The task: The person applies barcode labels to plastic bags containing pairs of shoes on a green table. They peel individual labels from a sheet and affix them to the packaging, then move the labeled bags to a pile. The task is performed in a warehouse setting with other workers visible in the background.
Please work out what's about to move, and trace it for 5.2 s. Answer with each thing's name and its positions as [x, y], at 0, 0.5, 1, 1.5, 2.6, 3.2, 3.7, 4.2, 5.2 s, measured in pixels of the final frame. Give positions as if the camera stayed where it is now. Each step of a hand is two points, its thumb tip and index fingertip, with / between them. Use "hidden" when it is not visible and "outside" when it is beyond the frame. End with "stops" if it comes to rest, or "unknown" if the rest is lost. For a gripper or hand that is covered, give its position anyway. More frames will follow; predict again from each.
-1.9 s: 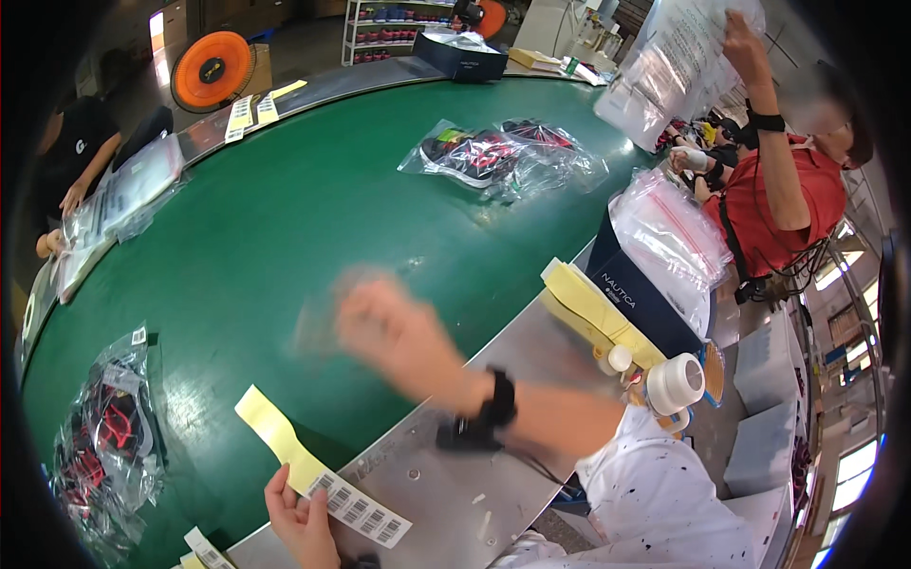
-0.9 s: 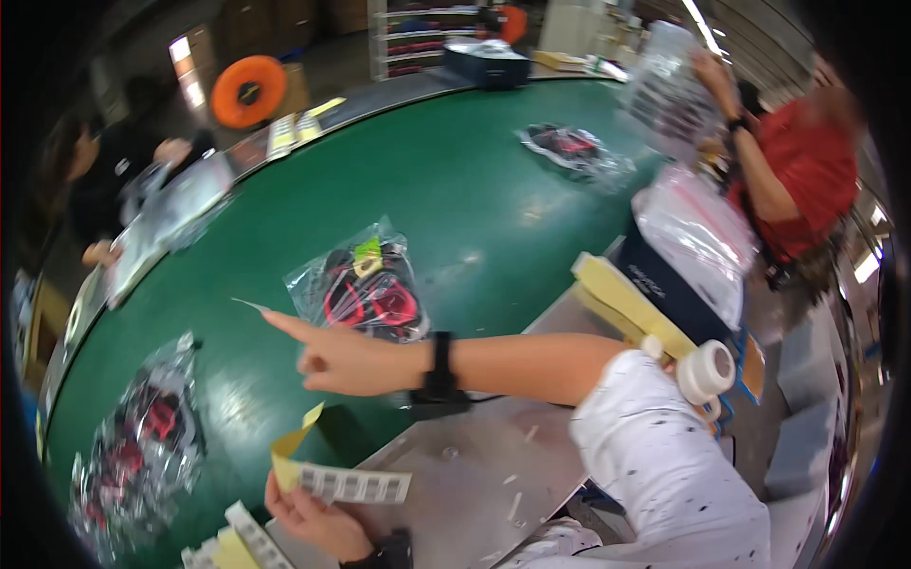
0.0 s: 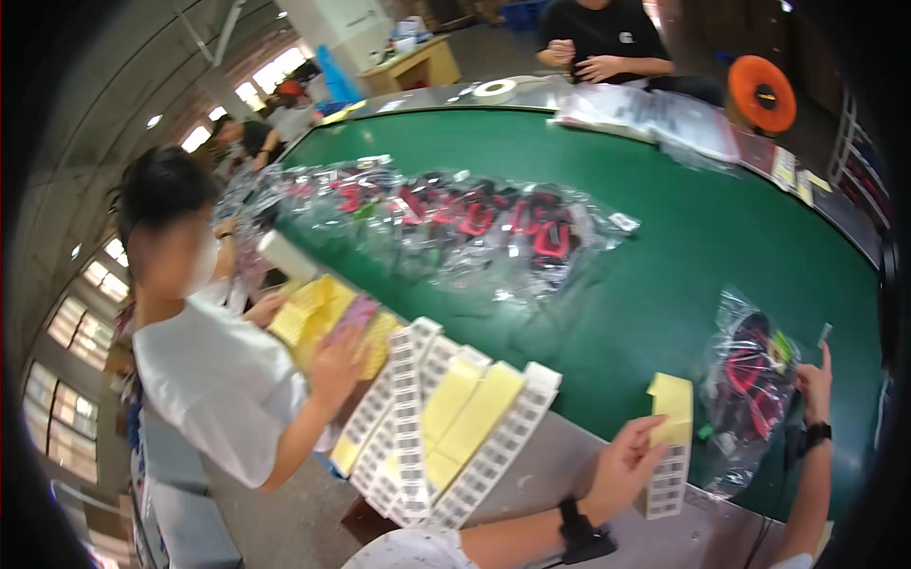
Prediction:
barcode label strip with yellow backing: [670, 438] [674, 433] [675, 433] [671, 432] [665, 416] [653, 408] [634, 464] [404, 440] [443, 391]
single barcode label: [824, 334] [822, 319] [818, 320] [812, 318] [646, 439] [605, 465] [552, 473] [370, 437] [415, 250]
bagged black and red shoes: [477, 213] [477, 213] [477, 213] [477, 213] [477, 213] [477, 213] [477, 213] [477, 213] [403, 232]
left hand: [658, 449]/[659, 418] [666, 436]/[666, 410] [668, 437]/[669, 413] [666, 438]/[668, 413] [657, 443]/[659, 422] [655, 434]/[658, 419] [616, 439]/[616, 394] [398, 433]/[395, 396] [432, 261]/[415, 236]
right hand: [800, 366]/[822, 338] [796, 353]/[816, 327] [792, 351]/[813, 325] [785, 349]/[808, 323] [680, 423]/[685, 416] [653, 455]/[662, 433] [710, 474]/[708, 467] [726, 473]/[722, 469] [728, 481]/[724, 482]

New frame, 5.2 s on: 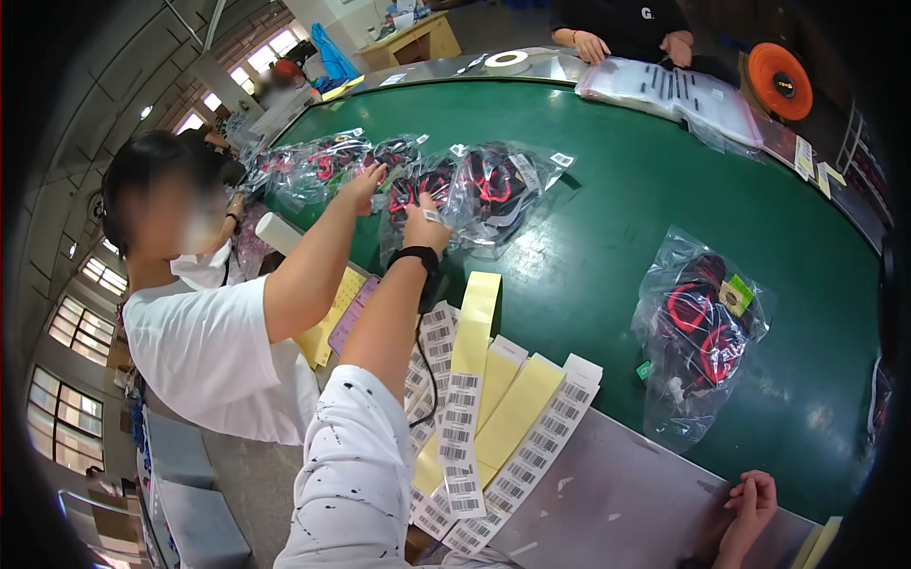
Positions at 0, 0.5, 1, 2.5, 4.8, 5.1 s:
single barcode label: [433, 216] [534, 207] [730, 313] outside [658, 547] [709, 547]
bagged shoes with green tag: [705, 324] [705, 324] [705, 324] [748, 521] [788, 314] [788, 314]
bagged black and red shoes: [498, 182] [498, 182] [816, 309] [742, 516] [699, 558] [725, 489]
bagged black and red shoes: [420, 196] [452, 226] [671, 284] [617, 534] [616, 506] [616, 506]
left hand: [451, 229]/[433, 202] [535, 208]/[537, 209] [735, 321]/[737, 323] outside outside/[708, 542] outside/[757, 548]
right hand: [751, 479]/[746, 480] [752, 475]/[747, 476] [747, 469]/[766, 444] outside unknown

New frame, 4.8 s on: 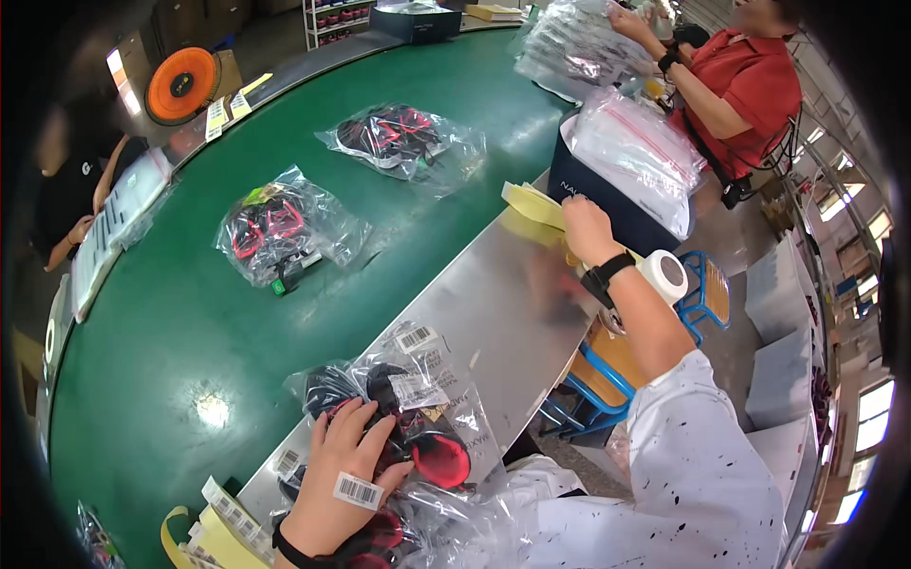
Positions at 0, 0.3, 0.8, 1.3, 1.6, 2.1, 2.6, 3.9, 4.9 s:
single barcode label: [357, 491] [325, 476] [362, 425] [349, 424] [371, 388] [347, 409] [323, 453] [314, 457] [306, 459]
bagged black and red shoes: [420, 424] [338, 396] stops
bundle of yellow label strips: [548, 213] [537, 124] [400, 322] [396, 346] [410, 340] [394, 348] [387, 380] [364, 386] [374, 394]
left hand: [407, 473]/[388, 425] [395, 436]/[379, 394] [448, 371]/[395, 334] [405, 362]/[387, 340] [410, 345]/[384, 326] [370, 360]/[346, 330] [357, 385]/[325, 343] [346, 384]/[293, 344] [318, 383]/[269, 376]
right hand: [578, 222]/[572, 212] [554, 133]/[553, 118] [398, 347]/[409, 306] [401, 361]/[396, 328] [433, 342]/[416, 312] [411, 324]/[392, 302] [414, 334]/[386, 318] [398, 359]/[379, 329] [388, 358]/[386, 328]

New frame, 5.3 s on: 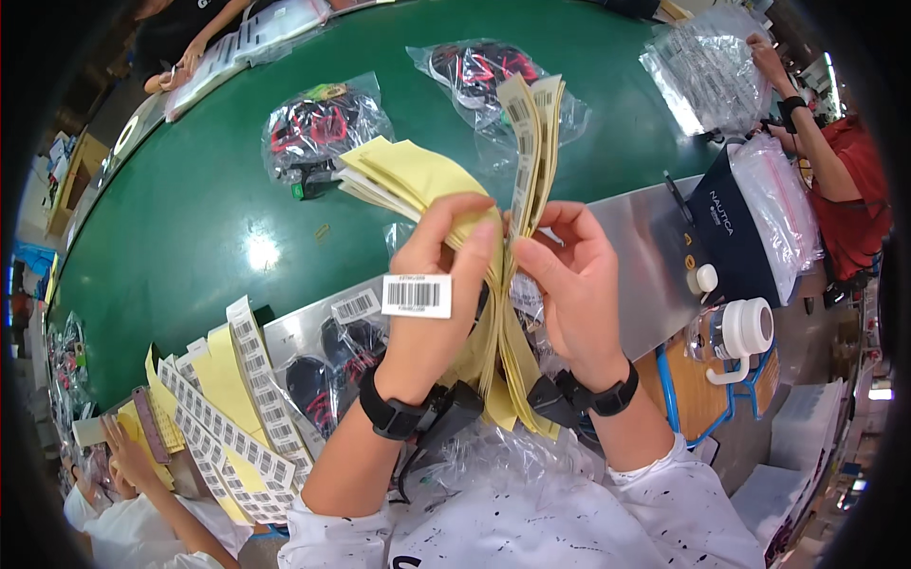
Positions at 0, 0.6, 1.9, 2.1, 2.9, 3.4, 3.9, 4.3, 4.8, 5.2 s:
single barcode label: [416, 294] [410, 289] [398, 283] [393, 282] [381, 276] [395, 281] stops
bundle of yellow label strips: [501, 270] [493, 263] [487, 277] [480, 283] [483, 284] [489, 281] stops
left hand: [469, 234]/[478, 207] [505, 244]/[486, 222] [478, 214]/[475, 222] [487, 212]/[478, 212] [465, 208]/[474, 208] [475, 219]/[478, 210] [481, 227]/[475, 215] [495, 230]/[484, 221] [492, 223]/[491, 220] [468, 219]/[478, 216]
right hand: [520, 243]/[535, 215] [508, 263]/[524, 218] [506, 253]/[515, 220] [501, 255]/[510, 222] [520, 306]/[534, 251] [525, 316]/[537, 255] [521, 314]/[525, 269] [503, 281]/[518, 239] [520, 268]/[523, 240] [511, 263]/[517, 236]

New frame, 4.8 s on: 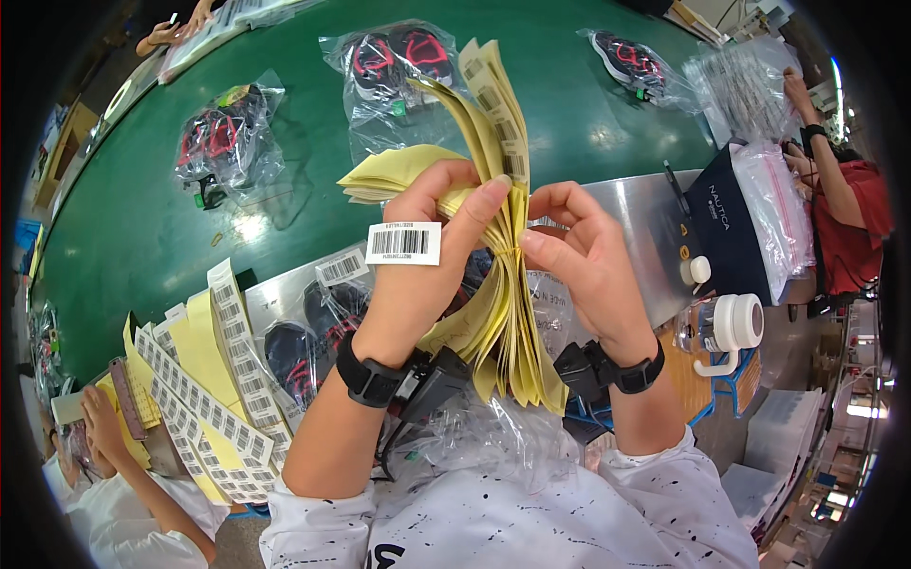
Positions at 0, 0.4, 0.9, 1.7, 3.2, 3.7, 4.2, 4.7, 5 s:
single barcode label: [403, 243] [397, 242] [415, 269] [396, 254] hidden hidden [193, 398] [193, 414] [196, 389]
bagged shoes with green tag: [221, 139] [221, 139] [221, 139] [221, 139] [221, 139] [221, 139] [221, 139] [168, 162] [298, 92]
bagged black and red shoes: [399, 64] [399, 64] [399, 64] [399, 64] [399, 64] [399, 64] [399, 64] [399, 64] [334, 54]
bundle of yellow label strips: [503, 249] [499, 249] [512, 232] [515, 244] [644, 236] [644, 210] [615, 159] stops
barcode label strip with yellow backing: hidden hidden hidden hidden [91, 269] [135, 440] [218, 357] [221, 366] [230, 347]
left hand: [500, 186]/[496, 185] [474, 182]/[483, 180] [505, 214]/[506, 193] [489, 208]/[494, 181] [58, 246]/[78, 203] [94, 387]/[98, 345] [205, 347]/[188, 329] [208, 357]/[191, 343] [208, 334]/[206, 338]
right hand: [526, 236]/[528, 209] [515, 231]/[521, 205] [519, 210]/[537, 197] [534, 240]/[540, 176] [656, 221]/[632, 218] [646, 209]/[641, 214] [228, 140]/[228, 118] [204, 189]/[181, 193] [350, 110]/[292, 108]

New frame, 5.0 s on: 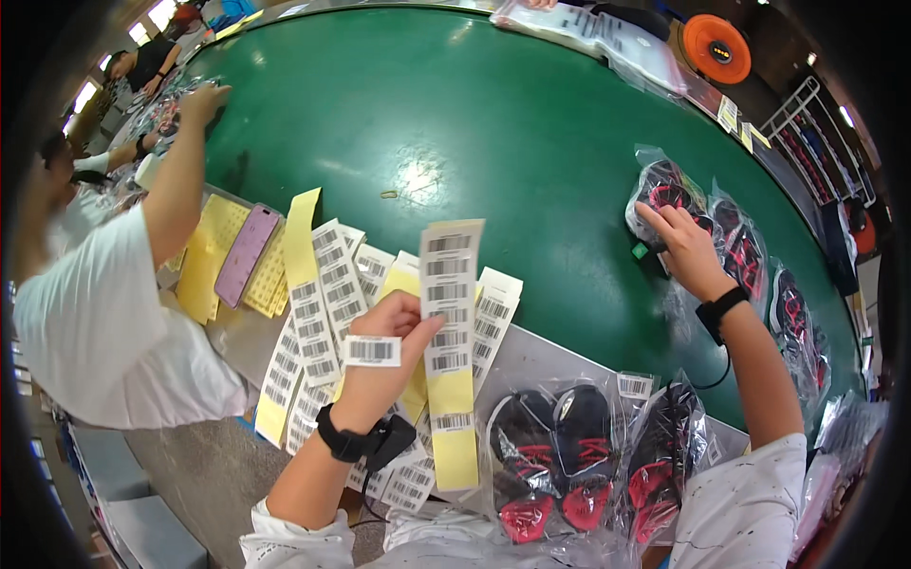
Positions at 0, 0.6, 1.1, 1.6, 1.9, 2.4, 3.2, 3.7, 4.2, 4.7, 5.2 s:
single barcode label: [372, 350] [355, 360] [363, 366] [280, 361] [172, 242] [478, 294] [449, 303] [472, 369] [568, 460] [632, 396] [571, 389]
bagged shoes with green tag: [666, 211] [643, 193] stops
bagged black and red shoes: [737, 249] [750, 266] stops
barcode label strip with yellow backing: [451, 353] [448, 343] [447, 343] [487, 246] [400, 278] [598, 275] [567, 293] [690, 344] [657, 460] [683, 377] [653, 318]
left hand: [438, 321]/[428, 319] [428, 324]/[427, 334] [415, 332]/[400, 298] [367, 345]/[370, 306] [239, 169]/[251, 140] [573, 243]/[548, 157] [547, 249]/[541, 214] [687, 276]/[682, 199] [672, 440]/[684, 394] [680, 371]/[685, 337] [646, 354]/[650, 311]
right hand: [667, 249]/[639, 205] [519, 268]/[519, 252] [438, 237]/[457, 204] [628, 109]/[604, 83] [593, 346]/[555, 298] [596, 285]/[555, 269] [598, 245]/[599, 238] [766, 292]/[760, 270] [707, 425]/[710, 417] [706, 362]/[708, 356] [694, 326]/[690, 311]

